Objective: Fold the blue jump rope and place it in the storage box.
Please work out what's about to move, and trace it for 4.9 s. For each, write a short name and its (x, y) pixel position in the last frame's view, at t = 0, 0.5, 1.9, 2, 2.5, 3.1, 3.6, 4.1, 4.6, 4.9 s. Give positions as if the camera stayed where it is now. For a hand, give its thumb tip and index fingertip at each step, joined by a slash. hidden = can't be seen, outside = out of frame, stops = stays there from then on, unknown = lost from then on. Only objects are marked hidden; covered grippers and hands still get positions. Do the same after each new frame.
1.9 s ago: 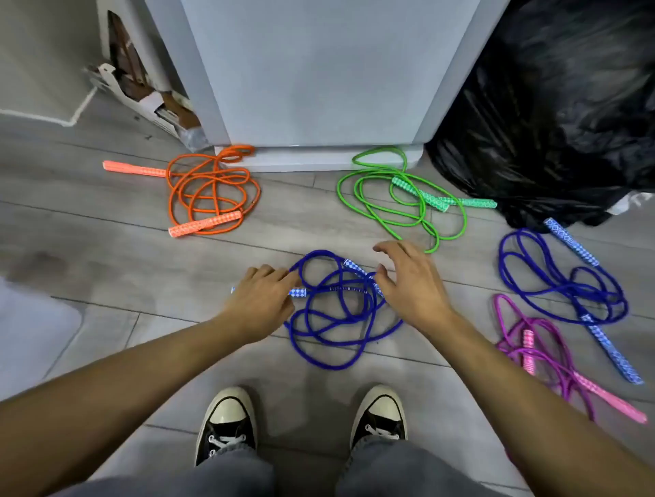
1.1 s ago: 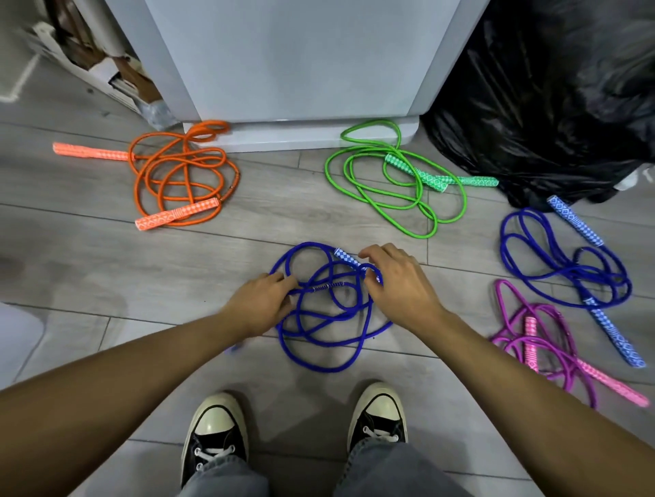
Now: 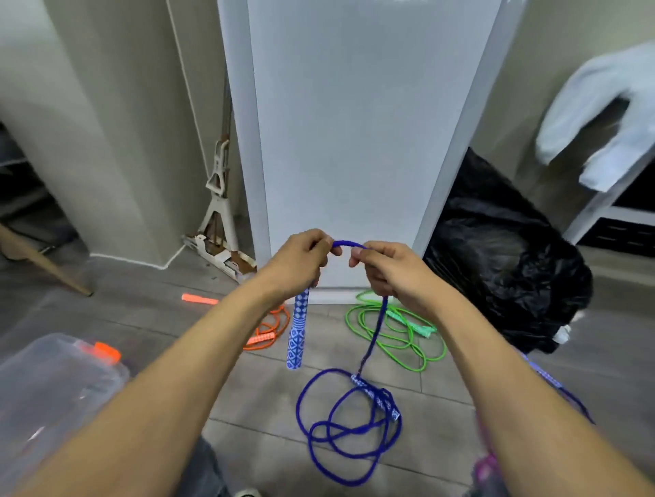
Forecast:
blue jump rope: (353, 374) (365, 383) (312, 281) (307, 286) (325, 296) (343, 292) (343, 278) (295, 256) (316, 281) (337, 275)
left hand: (324, 239)/(335, 256) (271, 243)/(287, 249) (293, 245)/(303, 245) (277, 244)/(286, 243) (290, 239)/(295, 249) (349, 269)/(353, 286) (341, 273)/(341, 294) (225, 239)/(239, 243) (313, 251)/(325, 257) (337, 262)/(352, 266)
right hand: (354, 253)/(353, 270) (439, 261)/(446, 291) (326, 282)/(325, 289) (328, 297)/(323, 309) (374, 265)/(372, 281) (354, 263)/(351, 277) (355, 270)/(352, 287) (378, 287)/(389, 310) (374, 253)/(363, 268) (342, 269)/(332, 285)

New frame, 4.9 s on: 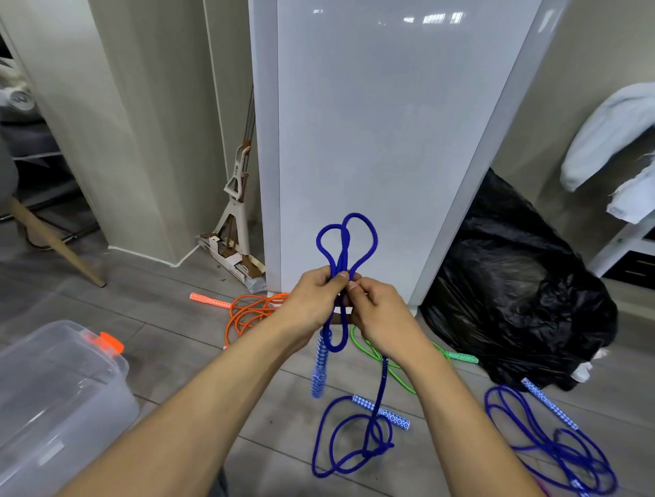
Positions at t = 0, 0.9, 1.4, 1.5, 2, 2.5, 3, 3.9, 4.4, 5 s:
blue jump rope: (341, 287) (281, 295) (286, 292) (314, 264) (352, 282) (336, 267) (258, 254) (335, 278) (292, 278) (275, 247)
left hand: (343, 274)/(358, 280) (251, 242)/(264, 246) (291, 236)/(297, 248) (330, 254)/(333, 260) (361, 281)/(361, 293) (343, 259)/(345, 269) (258, 236)/(269, 243) (344, 266)/(350, 273) (285, 251)/(290, 254) (283, 236)/(289, 244)
right hand: (348, 281)/(336, 297) (345, 303)/(361, 330) (389, 285)/(388, 310) (380, 281)/(378, 307) (370, 273)/(373, 303) (363, 278)/(360, 287) (399, 317)/(396, 337) (357, 274)/(354, 278) (347, 312)/(344, 342) (391, 297)/(382, 313)

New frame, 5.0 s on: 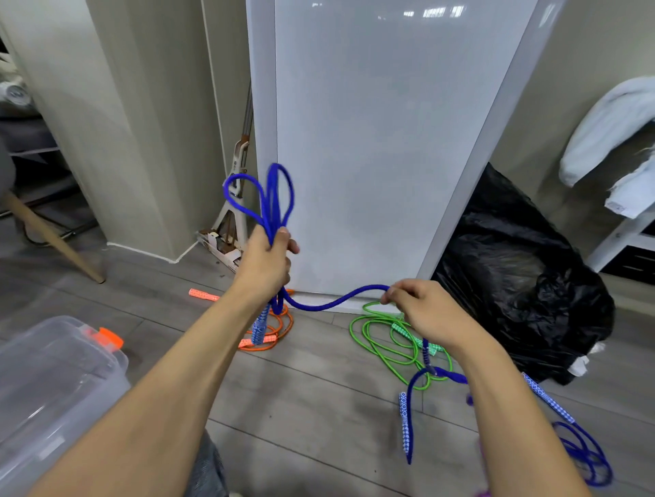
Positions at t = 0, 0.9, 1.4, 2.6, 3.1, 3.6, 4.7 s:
blue jump rope: (273, 241) (311, 254) (230, 240) (290, 247) (291, 248) (295, 255) (266, 251)
left hand: (282, 230)/(287, 238) (322, 247)/(318, 253) (232, 231)/(232, 235) (304, 239)/(312, 246) (300, 240)/(307, 249) (312, 246)/(309, 256) (268, 241)/(271, 242)
right hand: (389, 291)/(380, 306) (362, 280)/(368, 303) (380, 353)/(389, 355) (397, 296)/(392, 276) (356, 291)/(358, 314) (400, 265)/(384, 269) (349, 315)/(340, 333)

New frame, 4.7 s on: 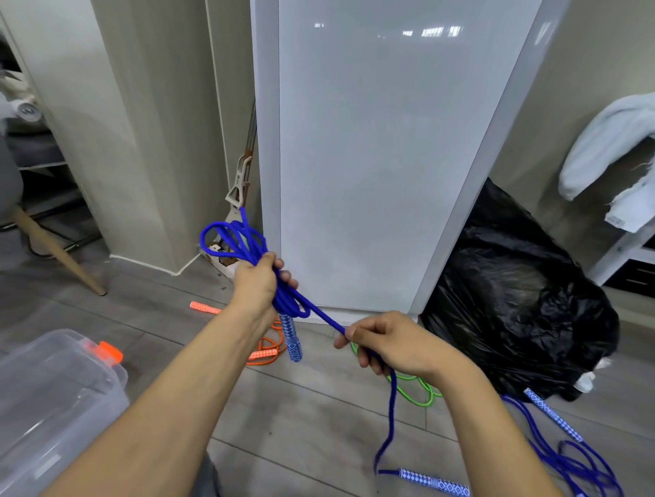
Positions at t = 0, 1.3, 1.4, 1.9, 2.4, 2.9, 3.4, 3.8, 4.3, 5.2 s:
blue jump rope: (268, 266) (345, 291) (342, 286) (265, 271) (325, 282) (313, 279) (299, 281) (348, 328) (374, 297) (337, 307)
left hand: (270, 256)/(273, 257) (353, 297)/(356, 292) (349, 291)/(352, 285) (280, 267)/(281, 266) (342, 274)/(346, 280) (324, 273)/(329, 276) (307, 288)/(308, 293) (334, 336)/(341, 334) (369, 310)/(379, 305) (328, 311)/(339, 300)
right hand: (351, 330)/(342, 350) (363, 294)/(357, 307) (366, 288)/(365, 308) (398, 303)/(402, 332) (367, 288)/(367, 286) (349, 309)/(346, 309) (393, 304)/(397, 314) (384, 292)/(391, 294) (394, 314)/(397, 318) (374, 306)/(371, 310)

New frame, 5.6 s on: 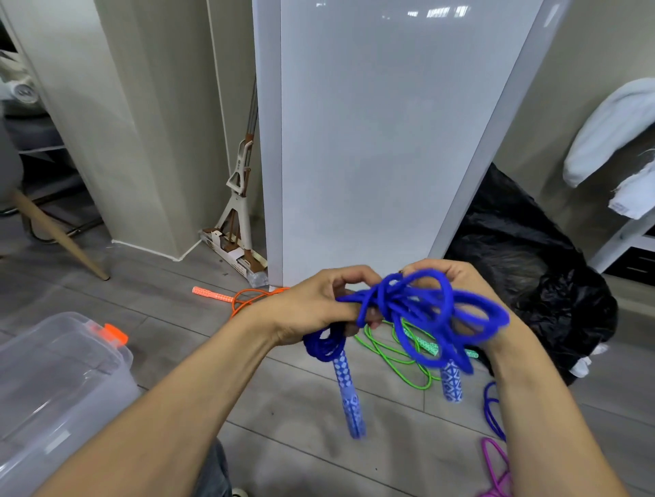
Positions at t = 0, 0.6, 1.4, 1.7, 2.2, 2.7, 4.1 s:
blue jump rope: (387, 299) (323, 255) (352, 262) (335, 265) (322, 263) (327, 273) (259, 268)
left hand: (373, 314)/(379, 296) (325, 262)/(336, 257) (353, 269)/(361, 266) (330, 263)/(340, 257) (320, 260)/(328, 257) (330, 268)/(338, 268) (255, 241)/(251, 243)
right hand: (403, 281)/(399, 283) (376, 279)/(361, 288) (395, 249)/(398, 248) (378, 263)/(381, 269) (374, 256)/(378, 266) (337, 291)/(333, 295) (364, 338)/(375, 346)

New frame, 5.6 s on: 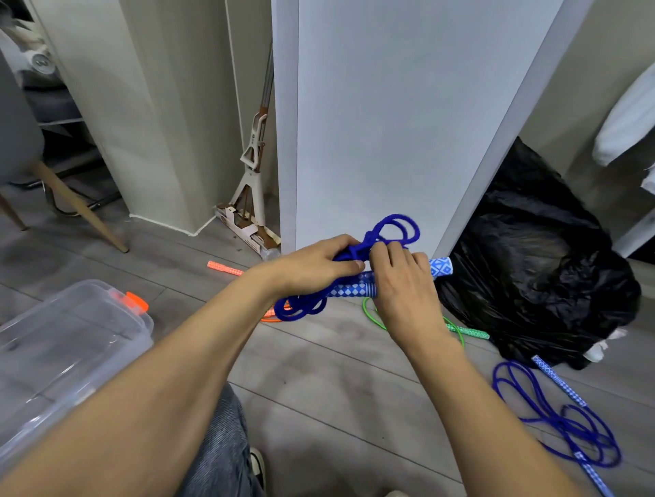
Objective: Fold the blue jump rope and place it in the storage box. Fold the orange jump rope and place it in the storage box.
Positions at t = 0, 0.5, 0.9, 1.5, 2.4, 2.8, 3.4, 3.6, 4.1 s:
blue jump rope: (356, 268) (260, 264) (153, 297) (33, 343) (22, 421) (17, 435) stops
orange jump rope: (270, 313) (270, 313) (270, 313) (270, 313) (270, 313) (270, 313) (270, 313) (270, 313) (280, 299)
left hand: (361, 263)/(364, 252) (255, 296)/(259, 260) (128, 322)/(127, 290) (27, 365)/(7, 357) (50, 429)/(48, 417) (81, 356)/(78, 354) (195, 302)/(199, 296) (221, 311)/(224, 308) (236, 335)/(239, 332)
right hand: (393, 281)/(381, 263) (287, 276)/(279, 250) (172, 313)/(158, 277) (77, 347)/(41, 321) (80, 350)/(83, 341) (102, 330)/(97, 317) (230, 309)/(228, 295) (257, 316)/(258, 307) (281, 329)/(279, 323)

